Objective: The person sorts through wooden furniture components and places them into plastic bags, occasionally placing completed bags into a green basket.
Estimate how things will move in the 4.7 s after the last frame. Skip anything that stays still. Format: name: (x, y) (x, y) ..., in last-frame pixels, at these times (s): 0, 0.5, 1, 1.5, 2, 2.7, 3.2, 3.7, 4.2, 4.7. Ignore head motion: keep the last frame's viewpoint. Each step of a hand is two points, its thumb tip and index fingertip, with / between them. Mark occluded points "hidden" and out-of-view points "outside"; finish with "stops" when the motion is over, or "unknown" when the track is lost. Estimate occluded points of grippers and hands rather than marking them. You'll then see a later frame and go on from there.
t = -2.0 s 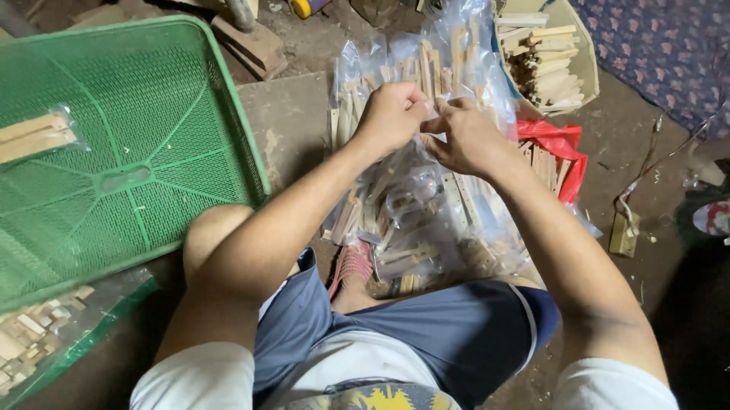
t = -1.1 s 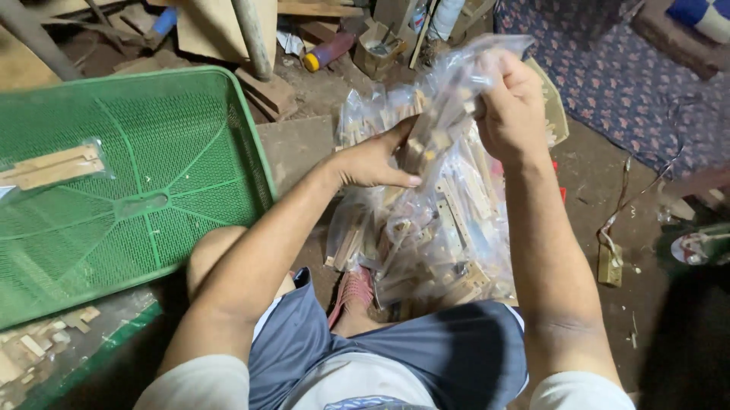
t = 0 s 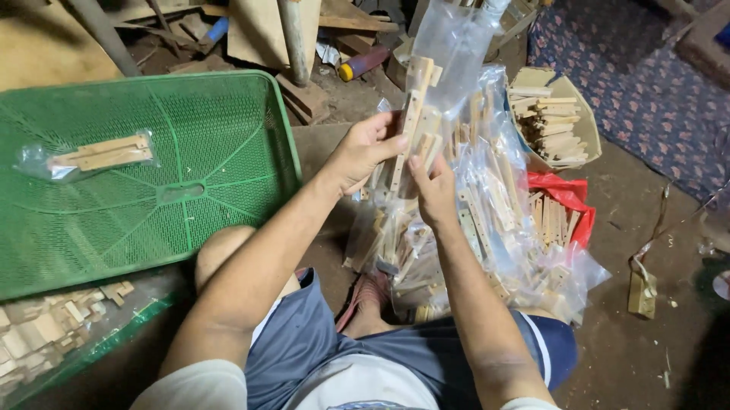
clear plastic bag of wooden parts: (428, 108) (406, 118) (408, 124) (387, 143) (390, 137) (371, 154) (237, 130) (96, 185) (92, 199) (90, 186)
left hand: (414, 139)/(411, 115) (411, 151)/(396, 130) (400, 145)/(393, 133) (395, 132)/(388, 126) (383, 119)/(383, 124) (378, 145)/(366, 96) (205, 98)/(204, 77) (142, 170)/(124, 179) (100, 184)/(113, 197) (125, 178)/(125, 187)
right hand: (415, 161)/(414, 153) (392, 179)/(403, 159) (396, 179)/(402, 161) (393, 171)/(412, 186) (379, 176)/(393, 162) (386, 144)/(385, 152) (301, 152)/(292, 150) (175, 205)/(204, 174) (206, 206)/(230, 186) (219, 212)/(241, 195)

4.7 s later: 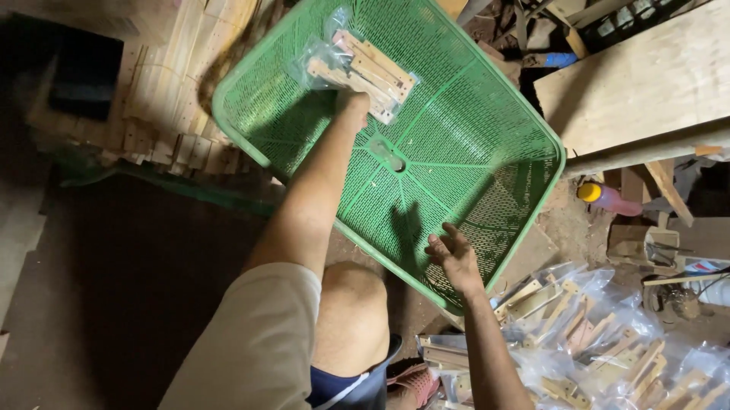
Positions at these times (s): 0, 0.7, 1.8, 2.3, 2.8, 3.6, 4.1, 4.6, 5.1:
clear plastic bag of wooden parts: (344, 87) (377, 112) stops
clear plastic bag of wooden parts: hidden hidden outside (632, 403) outside outside outside outside outside
left hand: (366, 100)/(357, 103) (560, 324)/(545, 295) (588, 379)/(581, 364) outside/(633, 389) (580, 396)/(605, 391) outside outside/(653, 403) (634, 403)/(625, 397) outside
right hand: (426, 230)/(444, 223) (549, 325)/(567, 308) outside outside outside outside outside outside outside

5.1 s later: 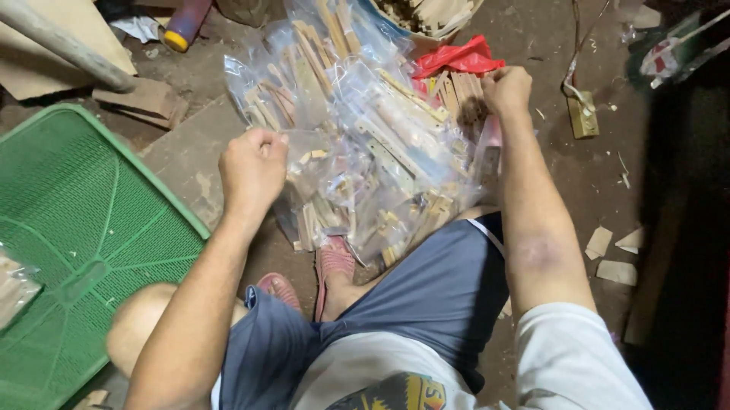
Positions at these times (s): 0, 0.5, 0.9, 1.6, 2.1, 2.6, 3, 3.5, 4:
clear plastic bag of wooden parts: (310, 165) (309, 159) (301, 164) (295, 181) (302, 167) (313, 171) (313, 172) (306, 170) (298, 177)
flat wooden stick: hidden hidden (455, 73) (299, 149) hidden hidden hidden hidden hidden
flat wooden stick: hidden hidden hidden hidden hidden hidden hidden (476, 70) (298, 154)
right hand: (489, 80)/(491, 83) (483, 109)/(491, 106) (488, 68)/(485, 70) (306, 155)/(307, 151) (353, 67)/(354, 72) (475, 113)/(482, 108) (471, 118)/(494, 111) (498, 72)/(501, 76) (326, 140)/(335, 135)

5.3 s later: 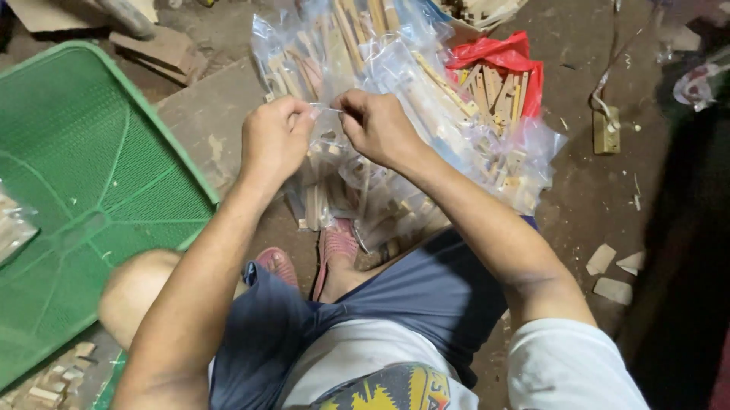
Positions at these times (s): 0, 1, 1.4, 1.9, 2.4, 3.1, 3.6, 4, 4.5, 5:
clear plastic bag of wooden parts: (327, 146) (327, 128) (338, 115) (321, 126) (316, 135) (326, 126) (337, 110) (320, 107) (320, 106) (325, 106)
pale wooden slat: hidden hidden (500, 8) (392, 66) (318, 92) hidden hidden hidden hidden hidden
pale wooden slat: hidden hidden hidden hidden hidden hidden (468, 17) outside (357, 47) (335, 41)
left hand: (311, 120)/(313, 116) (303, 101)/(306, 107) (311, 96)/(315, 101) (304, 93)/(306, 101) (306, 87)/(309, 100) (304, 96)/(308, 94) (321, 79)/(325, 78) (310, 43)/(312, 60) (316, 35)/(313, 59) (311, 47)/(321, 56)
right hand: (347, 122)/(336, 113) (483, 12)/(484, 35) (488, 16)/(496, 31) (446, 70)/(448, 71) (334, 111)/(329, 93) (418, 32)/(423, 39) (462, 18)/(474, 20) outside (409, 34)/(404, 10) (350, 70)/(362, 62)

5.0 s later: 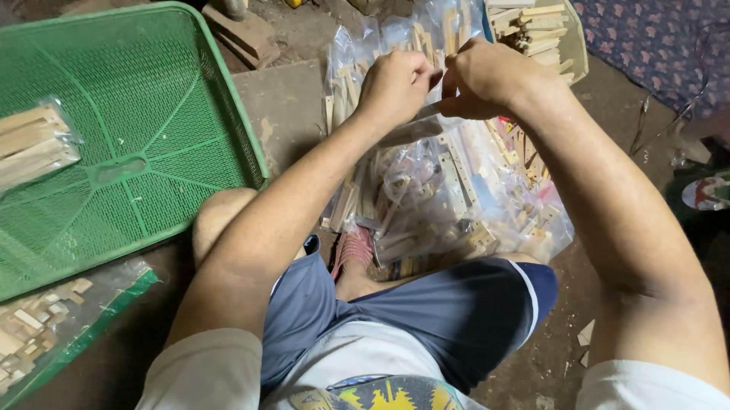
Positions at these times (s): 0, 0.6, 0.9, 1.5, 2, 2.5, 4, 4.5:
clear plastic bag of wooden parts: (413, 128) (399, 122) (392, 110) (414, 23) (351, 3) (108, 66) (134, 189) (134, 189)
left hand: (423, 74)/(428, 85) (420, 62)/(413, 77) (419, 49)/(416, 22) (372, 104)/(370, 99) (329, 65)/(321, 42) (202, 117)/(162, 93) (186, 107)/(179, 97) (374, 150)/(379, 143)
right hand: (446, 103)/(455, 99) (453, 109)/(474, 38) (423, 81)/(416, 77) (440, 26)/(433, 55) (339, 78)/(362, 119) (199, 153)/(217, 155) (272, 122)/(276, 99) (500, 145)/(505, 141)

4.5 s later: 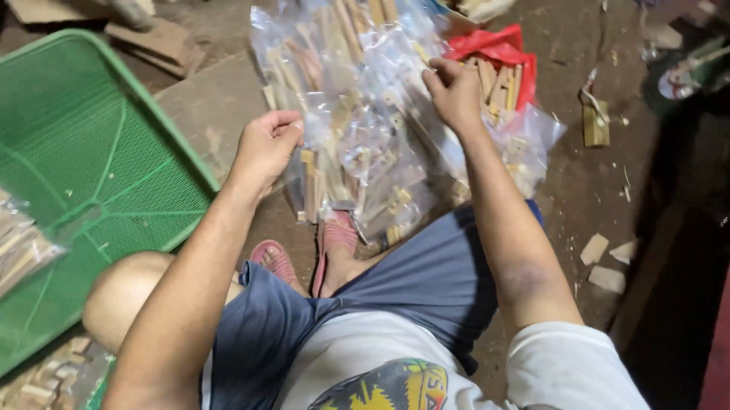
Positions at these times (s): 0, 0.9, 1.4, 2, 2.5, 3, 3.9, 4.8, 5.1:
clear plastic bag of wooden parts: hidden (507, 127) (575, 51) (435, 60) (300, 118) (279, 124) (282, 139) (304, 128) (294, 127)
left hand: (297, 130)/(301, 121) (302, 138)/(300, 130) (302, 137)/(305, 129) (328, 106)/(313, 59) (259, 93)/(275, 104) (240, 92)/(252, 111) (261, 117)/(263, 116) (283, 111)/(285, 106) (275, 108)/(278, 106)
right hand: (428, 74)/(432, 67) (519, 103)/(521, 99) (619, 30)/(609, 41) outside (318, 61)/(318, 78) (286, 95)/(288, 90) (302, 128)/(291, 108) (475, 97)/(495, 92) (480, 101)/(500, 97)

